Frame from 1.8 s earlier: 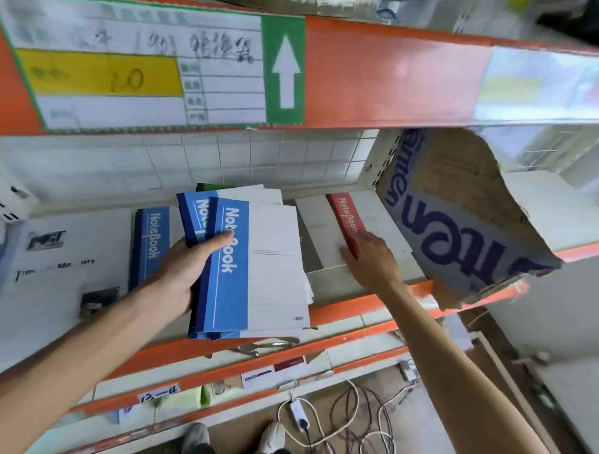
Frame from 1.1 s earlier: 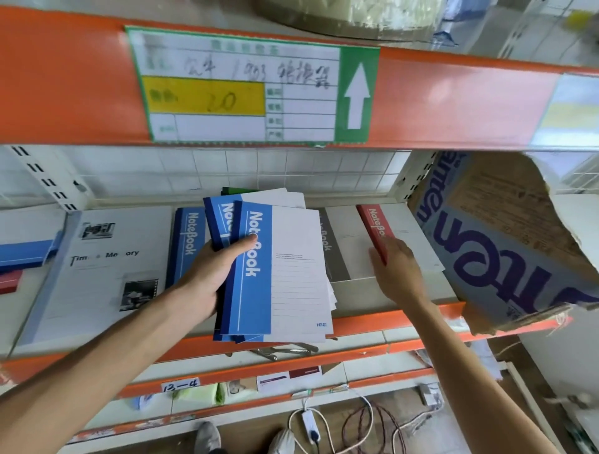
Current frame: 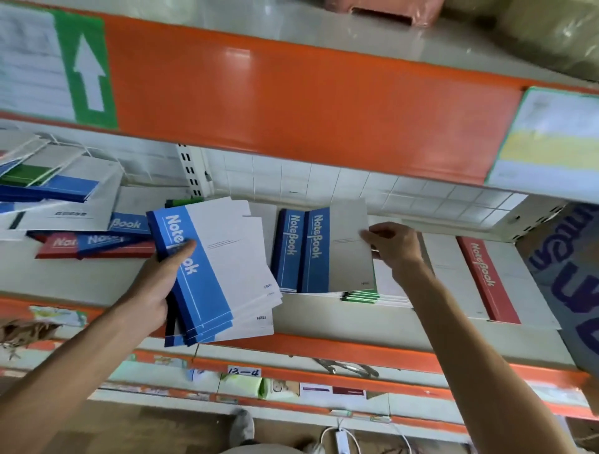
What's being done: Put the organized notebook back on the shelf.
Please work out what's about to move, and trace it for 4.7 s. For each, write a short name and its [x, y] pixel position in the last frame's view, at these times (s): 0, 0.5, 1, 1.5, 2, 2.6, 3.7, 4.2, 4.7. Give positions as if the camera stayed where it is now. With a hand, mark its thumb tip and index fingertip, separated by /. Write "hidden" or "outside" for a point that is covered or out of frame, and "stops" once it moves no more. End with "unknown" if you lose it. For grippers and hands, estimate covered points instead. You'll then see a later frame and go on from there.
stack of assorted notebooks: [215, 271] [204, 276] [224, 276] [236, 275] [249, 279] [231, 281] [209, 282] [218, 281] [231, 283]
blue and white notebook: [338, 248] [303, 248] [298, 247] [298, 247] [298, 247] hidden hidden hidden hidden
blue and white notebook: [213, 264] [199, 266] [217, 268] [229, 268] [241, 275] [299, 247] [294, 249] stops
blue and white notebook: hidden hidden hidden hidden hidden [225, 279] [205, 287] [215, 279] [229, 279]
left hand: [197, 240]/[198, 242] [182, 244]/[185, 247] [204, 243]/[205, 247] [217, 242]/[220, 247] [235, 248]/[233, 250] [218, 254]/[216, 255] [189, 253]/[190, 253] [201, 251]/[201, 250] [217, 253]/[214, 254]
right hand: [360, 233]/[367, 232] [339, 234]/[347, 234] [336, 246]/[339, 238] [319, 264]/[324, 251] [289, 260]/[301, 264] [330, 252]/[342, 254] [303, 280]/[319, 258] [300, 281]/[316, 259] [277, 264]/[287, 268]

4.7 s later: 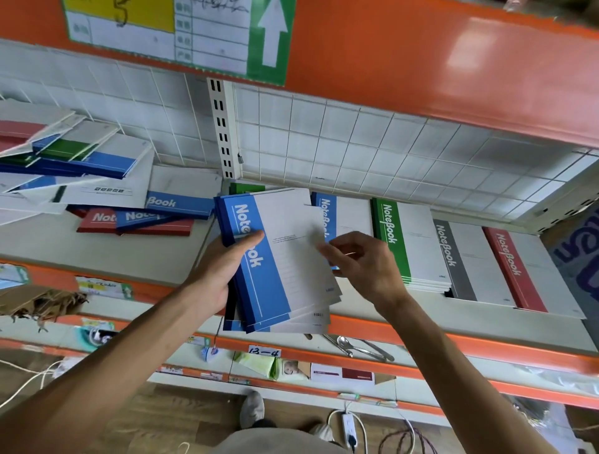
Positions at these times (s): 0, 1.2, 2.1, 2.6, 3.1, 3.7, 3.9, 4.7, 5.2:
stack of assorted notebooks: [276, 260] [245, 250] [252, 254] [282, 257] [266, 252] [241, 246] [249, 247] [276, 253] [284, 254]
blue and white notebook: [279, 256] [348, 231] [344, 228] [344, 228] hidden hidden hidden hidden hidden
blue and white notebook: hidden [245, 245] [246, 248] [280, 249] [335, 227] [342, 228] [346, 221] stops
blue and white notebook: hidden hidden hidden hidden [264, 256] [242, 250] [250, 251] [279, 257] [288, 259]
left hand: [264, 231]/[259, 232] [230, 222]/[227, 224] [237, 226]/[234, 227] [272, 228]/[266, 226] [254, 227]/[250, 226] [225, 219]/[219, 219] [233, 220]/[229, 220] [264, 224]/[259, 222] [273, 223]/[267, 222]
right hand: [322, 243]/[329, 248] [370, 234]/[380, 239] [323, 259]/[337, 240] [319, 268]/[327, 273] [359, 250]/[368, 254] [372, 248]/[385, 250] [346, 258]/[364, 242] [335, 233]/[335, 248] [326, 271]/[329, 276]

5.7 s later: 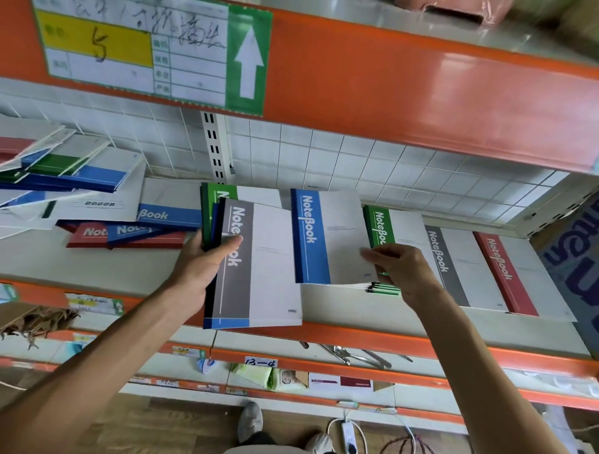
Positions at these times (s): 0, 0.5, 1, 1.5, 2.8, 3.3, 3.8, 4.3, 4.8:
stack of assorted notebooks: [252, 257] [224, 257] [258, 257] [348, 259] [364, 272] [365, 272] [317, 257] [229, 240] [238, 243]
grey and white notebook: [258, 262] [230, 260] [266, 260] [357, 268] [467, 265] stops
blue and white notebook: hidden hidden hidden hidden [344, 278] [348, 279] [311, 277] [342, 238] [338, 238]
left hand: [241, 237]/[235, 229] [211, 236]/[204, 225] [247, 236]/[242, 227] [324, 219]/[327, 216] [344, 235]/[348, 240] [348, 236]/[350, 240] [286, 227]/[296, 232] [194, 220]/[200, 219] [208, 223]/[214, 220]
right hand: [361, 255]/[367, 256] [360, 255]/[368, 256] [337, 250]/[338, 262] [389, 275]/[386, 280] [486, 260]/[493, 262] [473, 255]/[471, 256] [367, 277]/[367, 273] [372, 233]/[378, 228] [363, 233]/[370, 230]

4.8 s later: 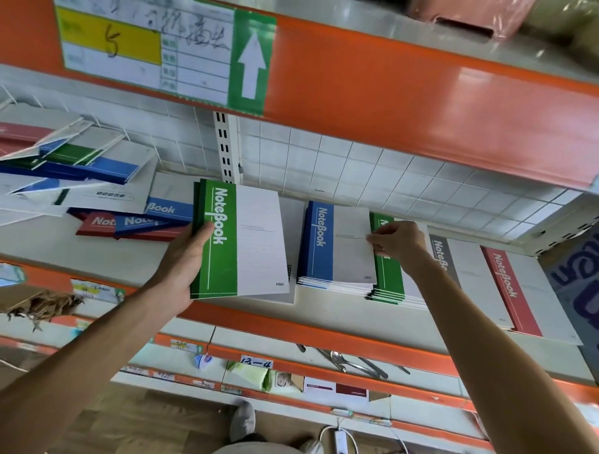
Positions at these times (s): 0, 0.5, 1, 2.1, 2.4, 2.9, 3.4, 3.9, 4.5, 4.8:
stack of assorted notebooks: [241, 241] [288, 258] [303, 250] [357, 262] hidden hidden hidden hidden hidden hidden
blue and white notebook: [341, 243] [353, 243] stops
green and white notebook: [244, 240] [293, 262] [405, 258] [417, 248] hidden hidden hidden hidden hidden hidden
green and white notebook: hidden hidden [306, 250] [364, 266] [416, 258] [414, 253] [407, 254] stops
green and white notebook: hidden hidden hidden hidden [349, 250] [329, 248] [331, 249] [333, 249] [327, 247] [325, 249]
left hand: [212, 219]/[218, 217] [279, 239]/[276, 232] [280, 224]/[286, 225] [345, 245]/[344, 237] [332, 230]/[340, 226] [309, 227]/[315, 222] [310, 228]/[316, 221] [312, 227]/[321, 225] [306, 225]/[313, 220] [304, 227]/[310, 224]
right hand: [366, 240]/[373, 237] [333, 265]/[335, 268] [437, 262]/[442, 258] [385, 277]/[390, 277] [438, 266]/[449, 258] [440, 253]/[438, 243] [431, 264]/[431, 263] [413, 280]/[431, 262] [386, 301]/[370, 258] [384, 303]/[370, 259]

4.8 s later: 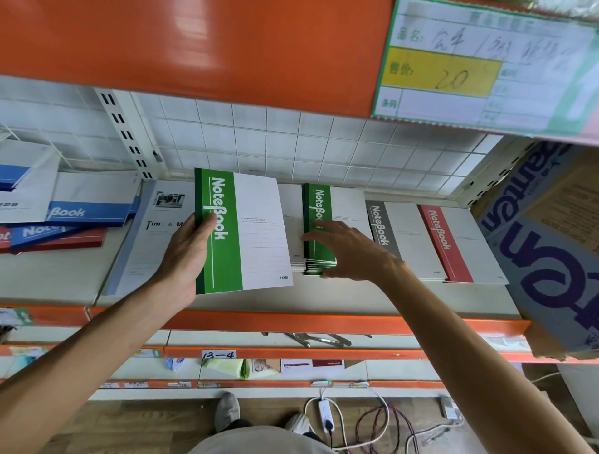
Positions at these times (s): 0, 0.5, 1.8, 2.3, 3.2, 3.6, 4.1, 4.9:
green and white notebook: [339, 222] [338, 216] [340, 222] [341, 228] [344, 237] [342, 231] [342, 231] hidden
green and white notebook: [242, 230] [243, 227] [261, 215] [258, 216] [255, 220] [248, 223] [266, 227] [348, 227]
left hand: [215, 211]/[222, 206] [214, 208]/[221, 202] [243, 193]/[253, 190] [238, 194]/[248, 193] [234, 199]/[244, 196] [225, 201]/[233, 197] [241, 206]/[251, 205] [264, 251]/[271, 227]
right hand: [321, 276]/[303, 234] [324, 259]/[312, 233] [319, 190]/[329, 189] [316, 196]/[328, 198] [311, 203]/[326, 188] [336, 286]/[321, 230] [318, 255]/[321, 233] [378, 230]/[377, 234]

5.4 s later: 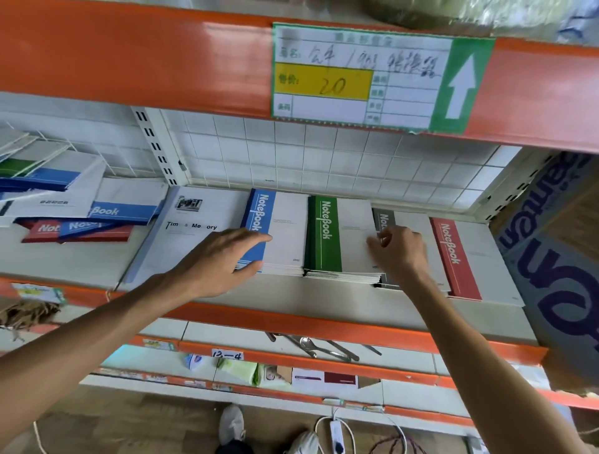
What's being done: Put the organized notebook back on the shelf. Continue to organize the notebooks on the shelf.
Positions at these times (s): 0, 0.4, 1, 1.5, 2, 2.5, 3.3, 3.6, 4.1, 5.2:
left hand: [260, 261]/[269, 236] [192, 261]/[202, 229] outside outside outside outside outside outside outside outside
right hand: [373, 239]/[379, 240] [267, 236]/[278, 211] outside outside outside outside outside outside outside outside

